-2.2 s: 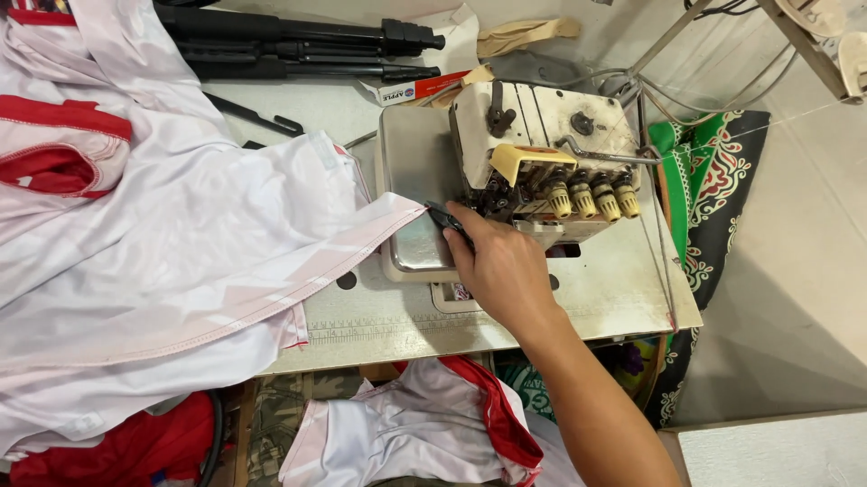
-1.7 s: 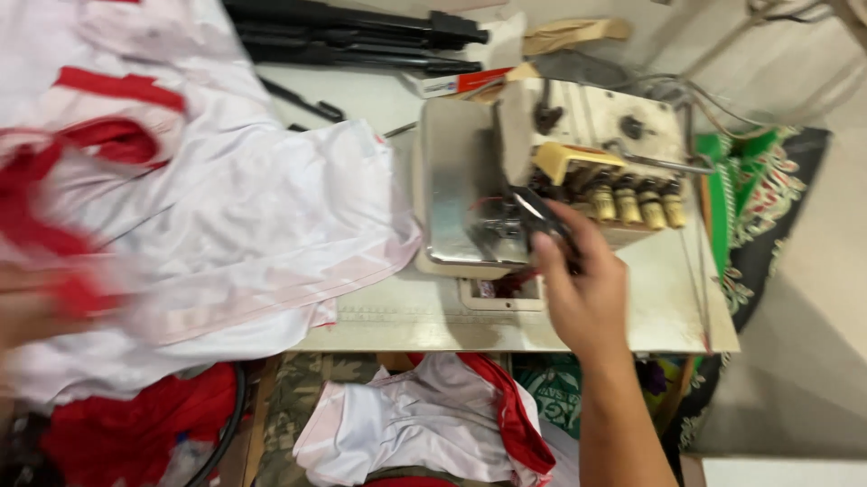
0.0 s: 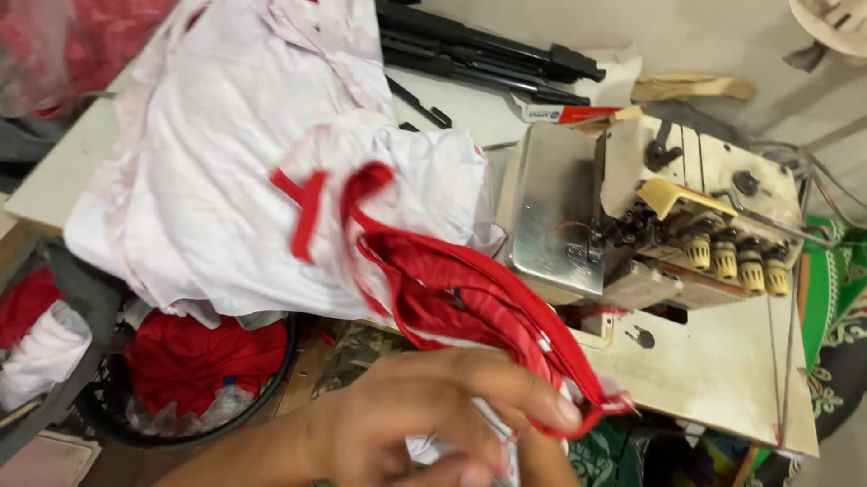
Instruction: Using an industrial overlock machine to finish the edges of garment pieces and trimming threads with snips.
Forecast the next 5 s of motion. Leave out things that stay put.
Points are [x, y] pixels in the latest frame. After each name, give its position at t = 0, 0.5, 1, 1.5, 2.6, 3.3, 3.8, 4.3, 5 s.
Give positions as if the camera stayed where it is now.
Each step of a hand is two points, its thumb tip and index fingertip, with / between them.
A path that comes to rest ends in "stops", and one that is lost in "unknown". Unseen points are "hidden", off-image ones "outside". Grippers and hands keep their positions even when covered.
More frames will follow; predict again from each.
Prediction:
black thread snips: hidden hidden [704, 446] [703, 379] [692, 377] stops
white jersey with red trim: [420, 271] [409, 360] [400, 429] [400, 429] [369, 447] [376, 404] stops
white jersey with red trim: [217, 169] [217, 169] [217, 169] [217, 169] [217, 169] [217, 169] [394, 149] [348, 162] [217, 220]
right hand: [538, 313]/[541, 298] [596, 418]/[587, 386] [675, 438]/[685, 453] [688, 383]/[708, 377] outside [549, 356]/[550, 359] [484, 345]/[500, 316] [470, 321]/[470, 307] [575, 326]/[587, 303]

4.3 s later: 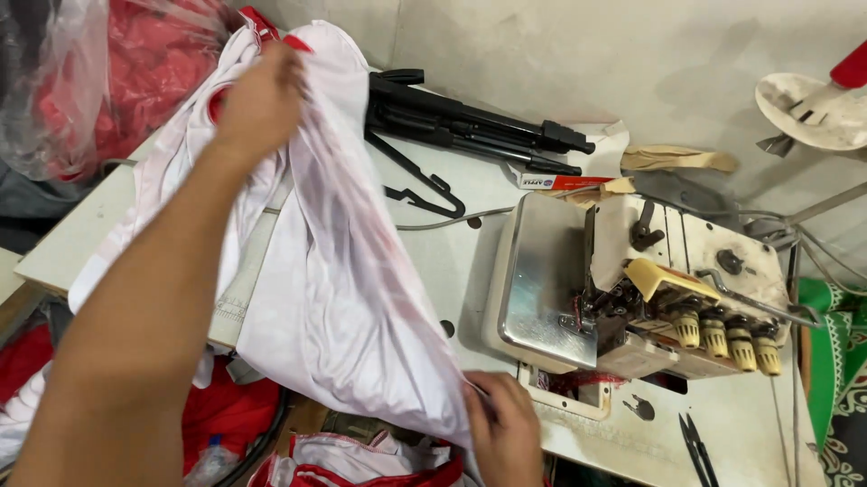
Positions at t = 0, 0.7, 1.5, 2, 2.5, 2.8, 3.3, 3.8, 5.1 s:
white jersey with red trim: [345, 264] [294, 309] [412, 387] [330, 326] [470, 347] [468, 321] [480, 306] [482, 303] [478, 319]
left hand: [287, 78]/[297, 71] outside [260, 202]/[275, 172] [278, 85]/[282, 88] [594, 366]/[610, 352] [595, 358]/[602, 338] [584, 346]/[598, 340] [590, 335]/[596, 326] [594, 326]/[593, 322]
right hand: [464, 393]/[464, 377] [568, 405]/[579, 380] [737, 455]/[760, 434] outside [596, 423]/[596, 388] [561, 393]/[560, 400] [580, 396]/[589, 353] [585, 382]/[599, 331] [573, 455]/[549, 448]

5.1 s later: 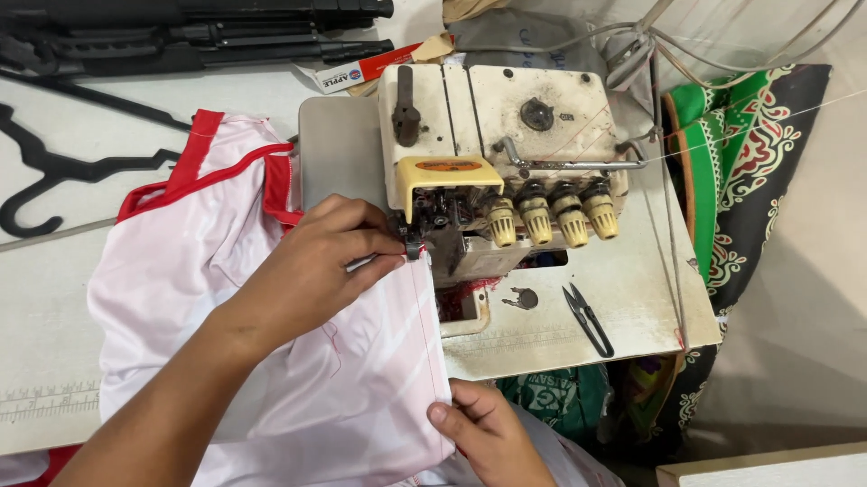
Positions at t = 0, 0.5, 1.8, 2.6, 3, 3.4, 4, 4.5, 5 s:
black thread snips: [588, 321] [588, 321] [566, 326] [273, 307] [394, 333] [548, 316] [572, 315] stops
white jersey with red trim: [257, 311] [298, 314] [258, 352] [192, 366] [206, 374] [241, 360] [216, 322] [244, 305] [283, 281]
left hand: [401, 265]/[408, 255] [371, 191]/[379, 188] [250, 285]/[263, 274] [218, 303]/[231, 301] [189, 321]/[215, 315] [152, 406]/[170, 378] [50, 115]/[55, 68] [380, 250]/[377, 208] [365, 133]/[363, 104]
right hand: [431, 408]/[412, 405] [417, 365]/[413, 379] [572, 331]/[563, 336] [251, 329]/[250, 302] [365, 366]/[370, 325] [534, 329]/[547, 298] [392, 377]/[388, 354] [418, 368]/[423, 375] [418, 333]/[424, 340]

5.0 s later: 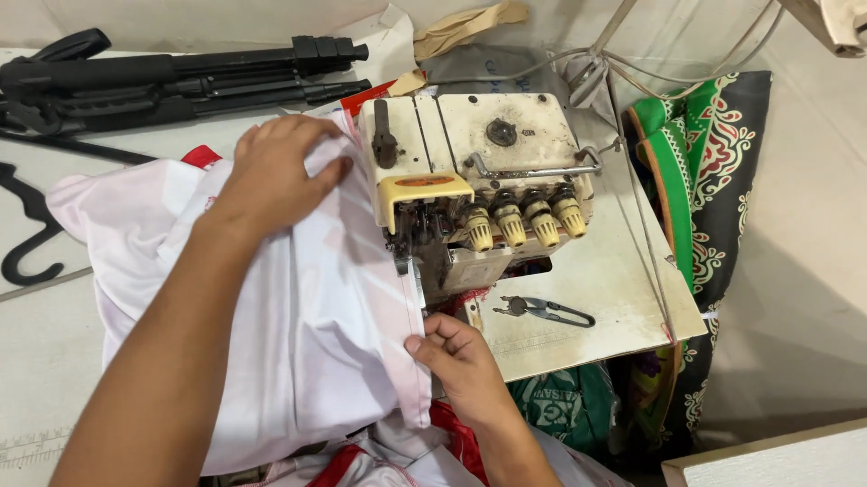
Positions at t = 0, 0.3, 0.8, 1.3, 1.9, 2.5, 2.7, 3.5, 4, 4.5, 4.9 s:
black thread snips: [555, 313] [555, 313] [555, 313] [555, 313] [544, 332] [445, 323] [384, 298] [530, 314] [569, 297] stops
white jersey with red trim: [278, 298] [253, 292] [239, 299] [227, 290] [207, 291] [140, 334] [120, 335] [187, 350] [78, 395] outside hidden
left hand: [346, 160]/[343, 136] [327, 185]/[339, 183] [366, 233]/[357, 184] [361, 176]/[363, 144] [233, 125]/[235, 147] [193, 413]/[205, 390] [227, 443]/[205, 413] outside [73, 396]/[80, 369] outside unknown
right hand: [410, 342]/[416, 349] [412, 359]/[416, 364] [409, 346]/[416, 349] [405, 288]/[419, 316] [534, 344]/[530, 323] [419, 354]/[430, 319] [364, 327]/[369, 290] [508, 339]/[508, 314] [550, 306]/[551, 294] [500, 361]/[497, 346] outside

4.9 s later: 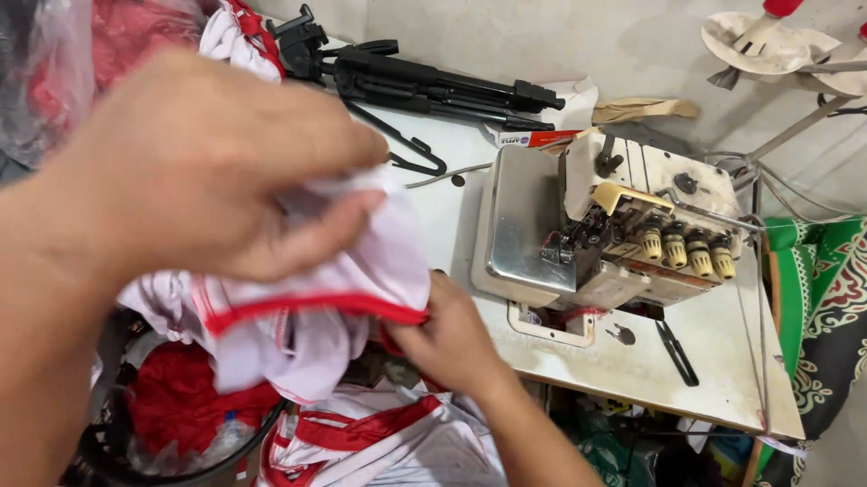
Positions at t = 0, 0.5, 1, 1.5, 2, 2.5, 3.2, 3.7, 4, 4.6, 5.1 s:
white jersey with red trim: [305, 291] [322, 229] [342, 225] [349, 235] [426, 291] [458, 279] [480, 258] [480, 261] [477, 266] [477, 276] [451, 280]
left hand: [366, 199]/[356, 173] [340, 87]/[337, 73] [383, 203]/[399, 205] [352, 158]/[367, 150] [553, 256]/[541, 258] [565, 265]/[559, 254] [567, 242]/[577, 232] [571, 238]/[572, 232] [568, 239]/[569, 235] [563, 239]/[563, 232] [440, 347]/[445, 335]
right hand: [391, 314]/[393, 307] [440, 225]/[440, 198] [411, 260]/[416, 231] [435, 294]/[432, 288] [515, 346]/[514, 309] [548, 306]/[541, 309] [563, 293]/[566, 262] [563, 293]/[571, 259] [566, 297]/[571, 265] [556, 325]/[550, 321] [544, 324]/[544, 333]

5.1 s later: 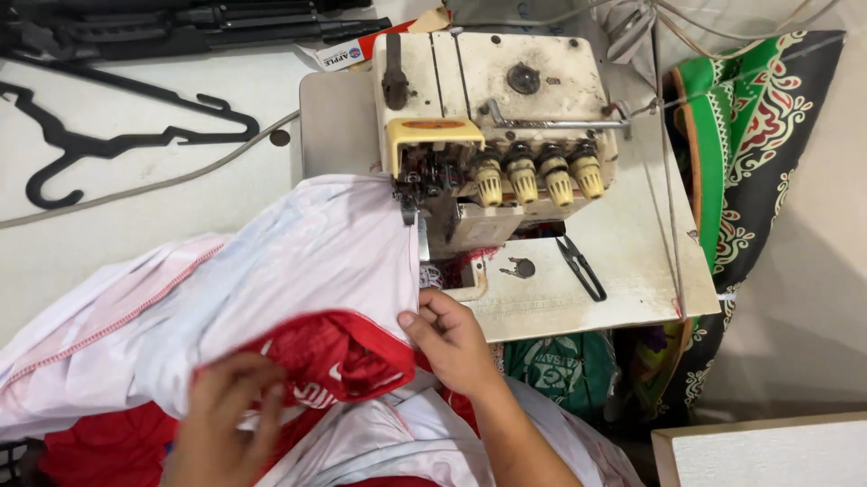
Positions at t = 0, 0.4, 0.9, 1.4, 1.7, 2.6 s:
white jersey with red trim: [264, 304] [266, 316] [302, 269] [290, 262] [284, 288] [255, 278]
left hand: [276, 390]/[282, 371] [282, 266]/[265, 211] [270, 226]/[255, 175] unknown
right hand: [403, 317]/[407, 326] [409, 348]/[410, 360] [417, 317]/[407, 323] [418, 286]/[413, 299] [414, 307]/[412, 310] [410, 363]/[407, 364]

